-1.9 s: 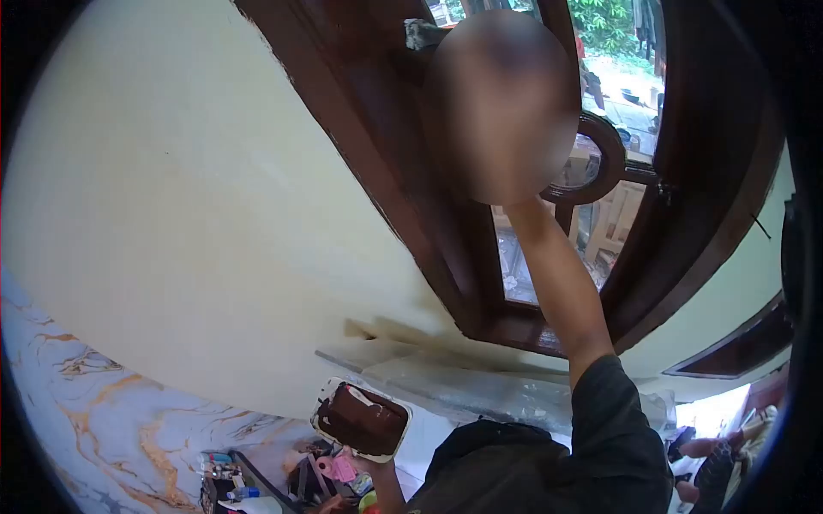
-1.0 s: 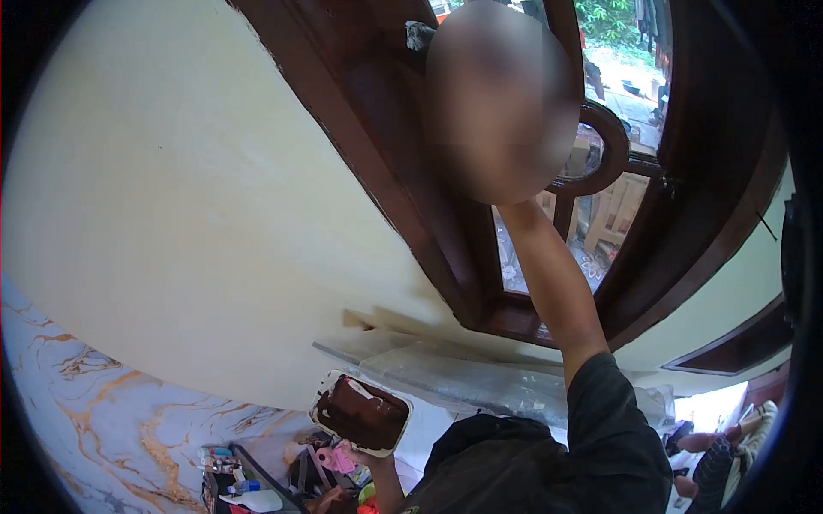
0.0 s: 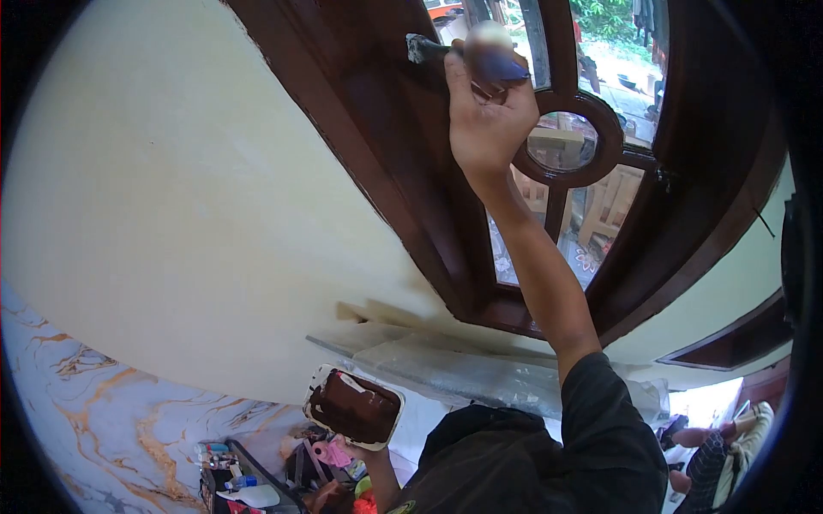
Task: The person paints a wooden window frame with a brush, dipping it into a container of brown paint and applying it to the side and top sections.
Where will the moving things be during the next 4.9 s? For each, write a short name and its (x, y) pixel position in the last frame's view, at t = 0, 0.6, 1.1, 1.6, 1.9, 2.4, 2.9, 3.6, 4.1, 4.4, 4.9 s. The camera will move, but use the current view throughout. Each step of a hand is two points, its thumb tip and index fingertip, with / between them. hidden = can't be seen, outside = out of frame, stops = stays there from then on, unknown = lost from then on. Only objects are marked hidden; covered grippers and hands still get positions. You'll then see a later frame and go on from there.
paintbrush with purple handle: (460, 58) (446, 134) (471, 65) (450, 131) (481, 88) (468, 85) (453, 157) (445, 167) (431, 195) (478, 129) (455, 120)
right hand: (454, 56)/(475, 41) (439, 143)/(469, 117) (460, 67)/(483, 49) (428, 141)/(450, 116) (478, 89)/(498, 75) (460, 87)/(478, 74) (447, 168)/(470, 146) (438, 178)/(464, 151) (422, 210)/(446, 200) (473, 136)/(490, 121) (447, 131)/(468, 111)

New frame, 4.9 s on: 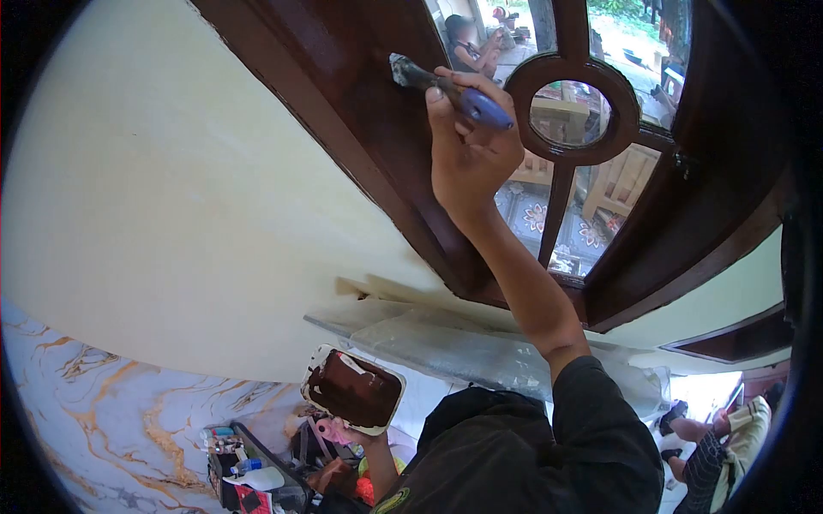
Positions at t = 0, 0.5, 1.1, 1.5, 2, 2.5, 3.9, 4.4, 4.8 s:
paintbrush with purple handle: (444, 87) (457, 133) (425, 178) (473, 72) (419, 198) (464, 105) (436, 204) (481, 167) (469, 129)
right hand: (435, 100)/(459, 76) (444, 156)/(476, 147) (422, 191)/(443, 173) (471, 79)/(489, 63) (414, 208)/(445, 187) (459, 114)/(480, 100) (418, 219)/(444, 202) (469, 179)/(491, 166) (462, 137)/(479, 123)

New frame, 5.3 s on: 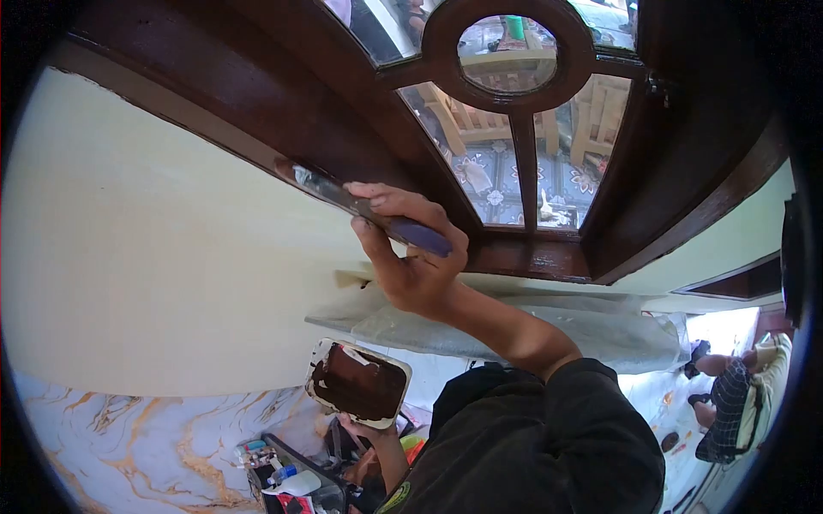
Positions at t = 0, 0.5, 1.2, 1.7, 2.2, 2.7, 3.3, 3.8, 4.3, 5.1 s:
paintbrush with purple handle: (363, 208) (367, 159) (362, 205) (412, 209) (419, 140) (391, 134) (398, 178) (359, 224) (368, 177) (401, 149)
right hand: (359, 219)/(374, 201) (365, 170)/(379, 151) (362, 221)/(375, 196) (432, 207)/(446, 194) (430, 160)/(449, 136) (390, 144)/(396, 131) (396, 195)/(413, 177) (363, 245)/(373, 229) (370, 190)/(379, 173) (398, 160)/(410, 144)

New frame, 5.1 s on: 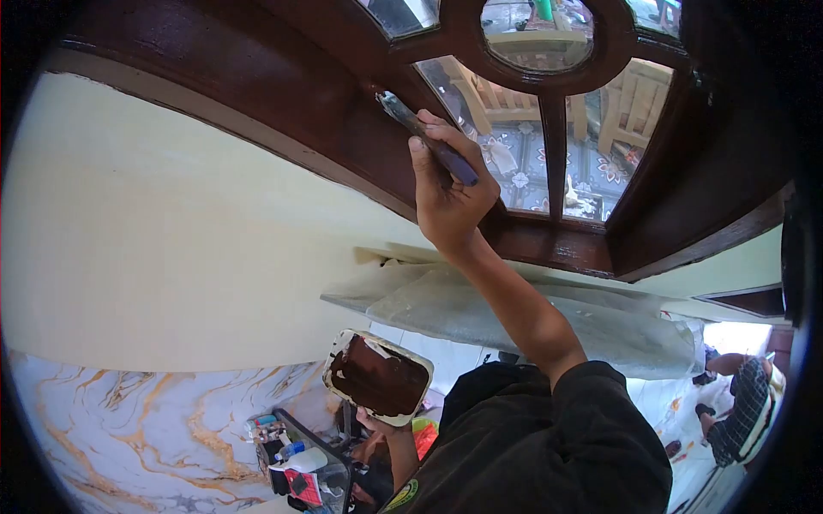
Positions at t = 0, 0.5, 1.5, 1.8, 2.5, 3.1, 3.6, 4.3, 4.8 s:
paintbrush with purple handle: (422, 132) (411, 237) (390, 241) (392, 211) (367, 227) (372, 239) (344, 287) (460, 289) (520, 246)
white plastic tub of brown paint: (378, 377) (378, 372) (380, 375) (379, 377) (378, 378) (373, 378) (372, 365) (389, 345) (392, 345)
left hand: (361, 406)/(363, 370) (360, 402)/(364, 365) (361, 404)/(366, 367) (361, 406)/(366, 371) (359, 408)/(365, 375) (354, 404)/(361, 372) (354, 393)/(364, 365) (363, 366)/(376, 344) (363, 368)/(380, 336)
right hand: (419, 144)/(433, 127) (406, 252)/(416, 241) (391, 261)/(405, 251) (391, 230)/(401, 222) (368, 244)/(378, 240) (368, 254)/(380, 247) (365, 310)/(393, 292) (487, 324)/(516, 303) (540, 266)/(561, 244)

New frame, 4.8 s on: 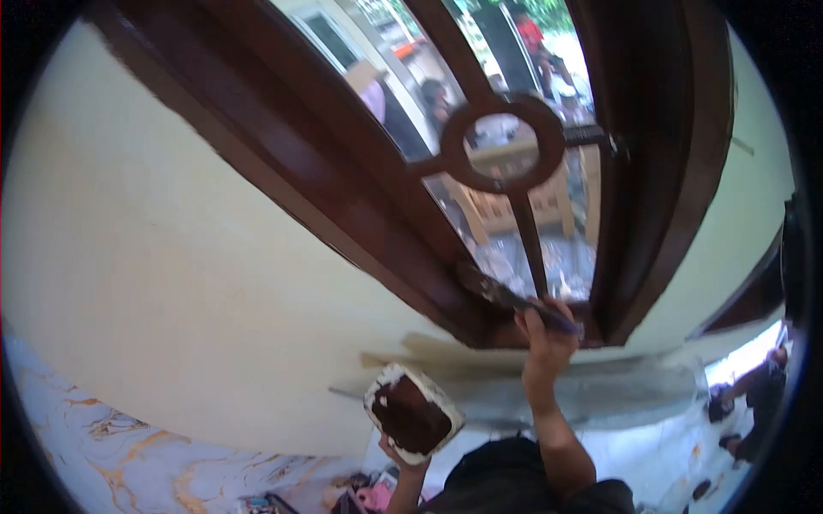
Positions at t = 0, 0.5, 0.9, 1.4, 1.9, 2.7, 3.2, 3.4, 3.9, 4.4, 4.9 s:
paintbrush with purple handle: (517, 302) (457, 262) (459, 250) (452, 304) (452, 264) (444, 306) (438, 310) (466, 340) (474, 281) (462, 261) (471, 301)
left hand: (384, 433)/(400, 407) (395, 428)/(411, 408) (388, 423)/(402, 404) (389, 417)/(400, 401) (387, 425)/(402, 409) (393, 427)/(406, 411) (389, 421)/(403, 405) (383, 414)/(401, 396) stops
right hand: (532, 313)/(545, 297) (458, 273)/(467, 256) (455, 261)/(466, 249) (452, 326)/(467, 311) (449, 276)/(459, 263) (440, 323)/(451, 311) (435, 329)/(448, 315) (466, 365)/(484, 352) (468, 289)/(482, 275) (457, 269)/(466, 259) (464, 319)/(477, 305)

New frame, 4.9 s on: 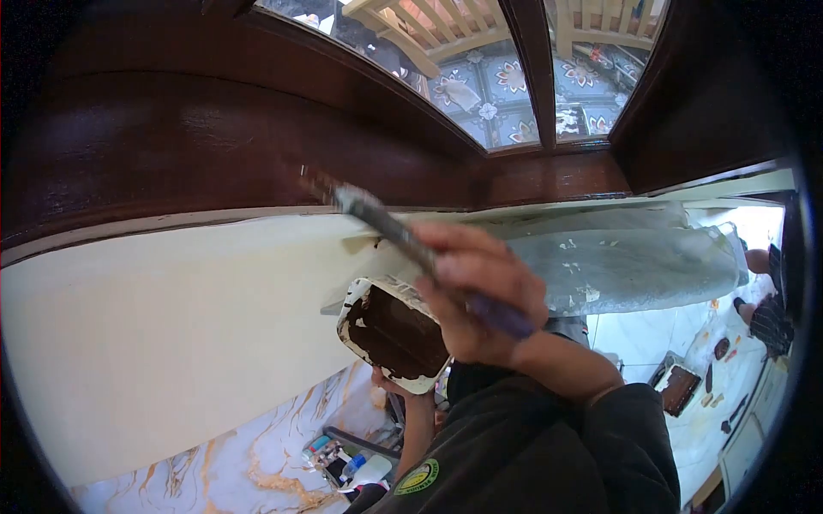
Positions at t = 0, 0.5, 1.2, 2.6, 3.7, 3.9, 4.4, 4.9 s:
paintbrush with purple handle: (414, 247) (383, 261) (387, 317) (414, 176) (431, 188) (409, 163) (403, 275) (395, 173)
right hand: (413, 285)/(431, 265) (391, 290)/(399, 276) (403, 344)/(418, 338) (413, 196)/(427, 166) (429, 210)/(446, 182) (402, 175)/(414, 148) (408, 300)/(418, 284) (385, 195)/(404, 163)

